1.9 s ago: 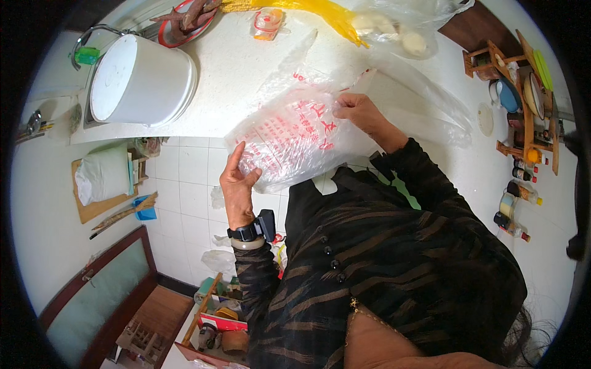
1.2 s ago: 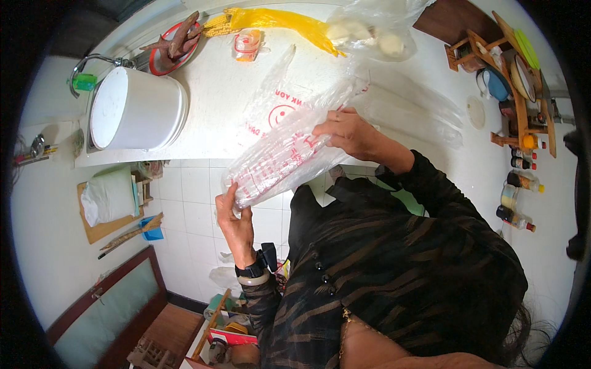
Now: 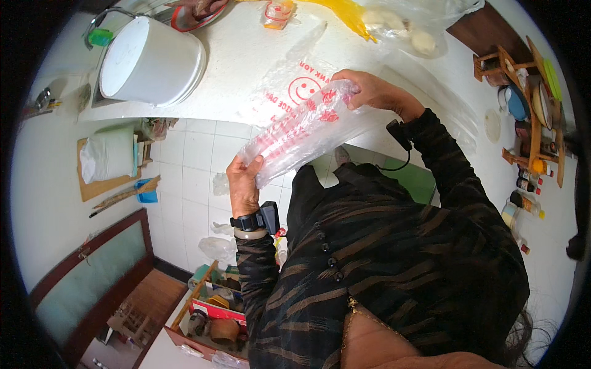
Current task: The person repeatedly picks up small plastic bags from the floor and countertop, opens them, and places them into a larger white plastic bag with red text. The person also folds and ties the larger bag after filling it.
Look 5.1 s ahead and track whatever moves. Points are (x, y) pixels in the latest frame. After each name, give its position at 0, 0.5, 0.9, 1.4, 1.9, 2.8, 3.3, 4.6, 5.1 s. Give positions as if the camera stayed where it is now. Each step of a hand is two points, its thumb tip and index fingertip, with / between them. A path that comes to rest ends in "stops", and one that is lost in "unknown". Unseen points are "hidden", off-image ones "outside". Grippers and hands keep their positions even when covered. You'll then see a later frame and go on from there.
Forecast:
clear plastic bag with rows of red text: (300, 132) (310, 147) (305, 155) (324, 125) (386, 146) (322, 123) (309, 167) (257, 207) (252, 198)
small orange-yellow plastic bag bundle: (278, 13) (278, 13) (278, 13) (278, 13) (289, 15) (294, 92) (258, 156) (305, 201) (292, 198)
left hand: (261, 157)/(256, 146) (262, 163)/(269, 164) (273, 161)/(262, 128) (268, 98)/(270, 88) (284, 26)/(281, 21) (298, 110)/(274, 72) (273, 168)/(247, 150) (281, 212)/(272, 189) (274, 204)/(265, 194)
right hand: (349, 106)/(330, 85) (333, 100)/(326, 77) (304, 163)/(303, 154) (340, 126)/(344, 126) (394, 156)/(394, 158) (304, 87)/(296, 86) (299, 161)/(296, 157) (257, 194)/(219, 178) (256, 188)/(242, 175)

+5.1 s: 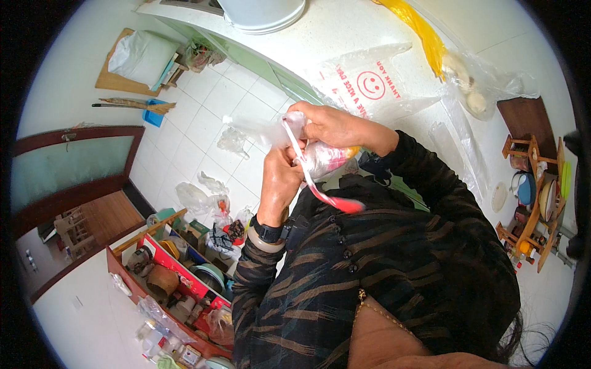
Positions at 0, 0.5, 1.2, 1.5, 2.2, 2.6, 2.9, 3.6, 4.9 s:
clear plastic bag with rows of red text: (291, 140) (302, 147) (306, 136) (311, 157) (296, 160) (275, 146) (259, 146) (281, 156) (267, 132)
small orange-yellow plastic bag bundle: (331, 157) (271, 117) (319, 144) (349, 179) (306, 161) (294, 137) (273, 136) (310, 153) (268, 109)
left hand: (310, 155)/(306, 143) (259, 130)/(254, 119) (283, 149)/(289, 138) (310, 170)/(309, 156) (280, 161)/(260, 114) (266, 152)/(268, 134) (254, 143)/(250, 131) (278, 149)/(273, 132) (267, 132)/(259, 119)
right hand: (301, 132)/(291, 116) (304, 153)/(294, 155) (316, 110)/(307, 118) (305, 107)/(310, 116) (315, 159)/(288, 138) (316, 157)/(298, 136) (324, 124)/(320, 121) (294, 134)/(294, 139) (291, 146)/(287, 139)

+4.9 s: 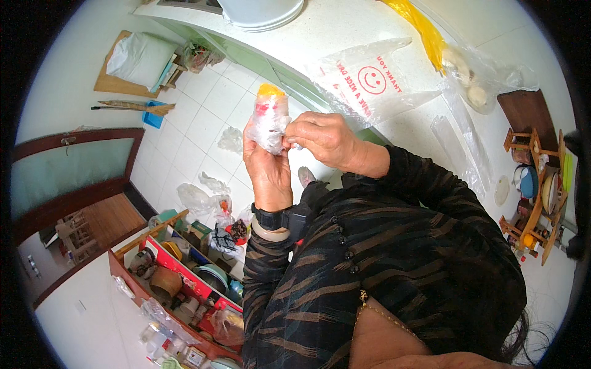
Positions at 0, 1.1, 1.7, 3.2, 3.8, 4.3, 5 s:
clear plastic bag with rows of red text: (269, 127) (309, 109) (282, 131) hidden hidden hidden hidden
small orange-yellow plastic bag bundle: (270, 103) (302, 102) (276, 121) hidden hidden hidden hidden
left hand: (268, 128)/(260, 115) (276, 140)/(272, 129) (246, 162)/(240, 155) (244, 252)/(243, 248) (278, 234)/(279, 230) (280, 229)/(283, 226) (227, 250)/(226, 236)
right hand: (294, 140)/(289, 134) (284, 122)/(270, 114) (252, 157)/(235, 131) (225, 189)/(227, 179) (258, 228)/(252, 232) (266, 234)/(265, 234) (225, 240)/(223, 244)

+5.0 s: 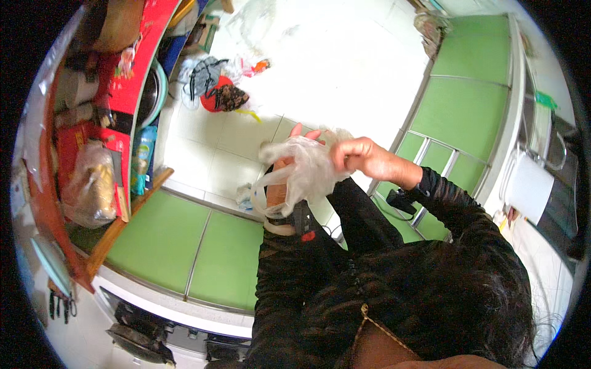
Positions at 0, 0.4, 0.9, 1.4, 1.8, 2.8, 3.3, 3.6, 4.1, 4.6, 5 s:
clear plastic bag with large red character: (303, 169) (330, 129) (343, 130) (366, 97) (362, 86) (414, 151) (415, 184) (400, 193) (372, 152) (394, 155) (383, 137)
small crumpled translucent plastic bag: hidden hidden hidden hidden hidden (441, 282) (447, 292) (451, 299) (457, 310) stops
left hand: (286, 147)/(302, 132) (353, 159)/(350, 129) (404, 133)/(390, 102) (438, 177)/(435, 143) (412, 135)/(415, 128) (444, 196)/(448, 186) (455, 228)/(472, 202) (486, 242)/(492, 234) (499, 206)/(491, 210) (503, 198)/(482, 197) (488, 171)/(466, 172)
right hand: (346, 168)/(344, 170) (464, 119)/(449, 89) (455, 164)/(445, 169) (479, 164)/(471, 153) (466, 200)/(481, 175) (493, 213)/(496, 201) (504, 232)/(498, 227) (484, 250)/(491, 235) (455, 217)/(453, 211) (497, 226)/(493, 224) (470, 226)/(468, 214)

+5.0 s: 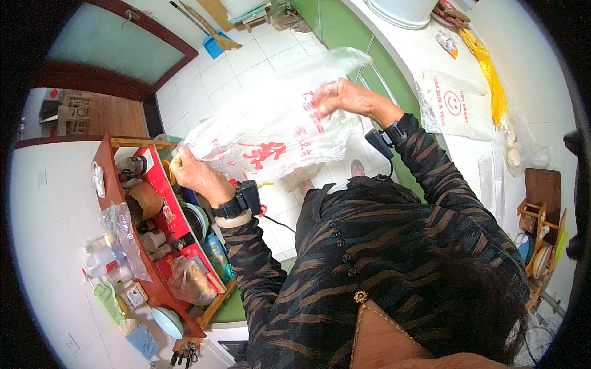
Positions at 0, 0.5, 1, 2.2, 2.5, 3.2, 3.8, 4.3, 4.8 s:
clear plastic bag with large red character: (272, 134) (277, 123) (282, 132) (277, 161) (251, 154) (270, 148) (293, 141) (304, 139) (306, 153)
left hand: (181, 149)/(189, 152) (241, 158)/(232, 152) (238, 169)/(223, 152) (244, 172)/(224, 143) (224, 193)/(198, 170) (229, 194)/(213, 179) (242, 173)/(235, 161) (258, 173)/(254, 161) (272, 148)/(280, 128)
right hand: (322, 105)/(317, 102) (319, 66)/(316, 67) (340, 117)/(327, 92) (345, 159)/(329, 158) (304, 116)/(285, 131) (317, 105)/(313, 73) (337, 100)/(335, 100) (341, 99)/(338, 97) (312, 165)/(297, 156)

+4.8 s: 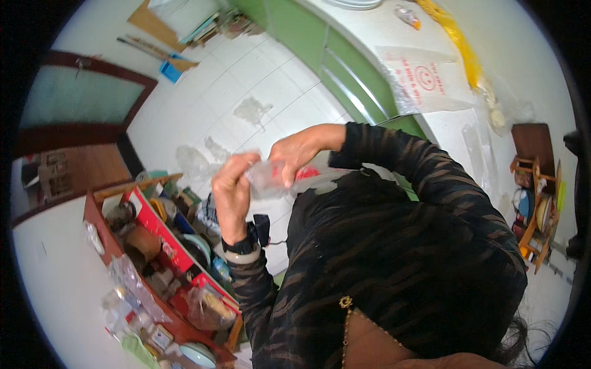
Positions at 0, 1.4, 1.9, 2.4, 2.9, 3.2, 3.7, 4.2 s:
clear plastic bag with rows of red text: (406, 16) (401, 11) (315, 45) (212, 127) hidden hidden hidden hidden
small orange-yellow plastic bag bundle: (414, 22) (402, 11) (309, 44) (208, 122) (206, 138) (200, 158) (196, 187) (256, 162)
clear plastic bag with large red character: (282, 175) (239, 146) (229, 130) (233, 137) (223, 153) (244, 160) (243, 170) (235, 163)
left hand: (246, 180)/(248, 158) (206, 182)/(203, 183) (210, 166)/(204, 164) (237, 142)/(223, 139) (235, 151)/(208, 151) (232, 167)/(207, 163) (213, 187)/(195, 187) (257, 171)/(243, 160)
right hand: (290, 186)/(274, 179) (403, 18)/(407, 9) (325, 57)/(311, 45) (224, 129)/(224, 135) (220, 145)/(219, 146) (236, 157)/(212, 138) (266, 166)/(242, 166) (221, 145)/(206, 151)

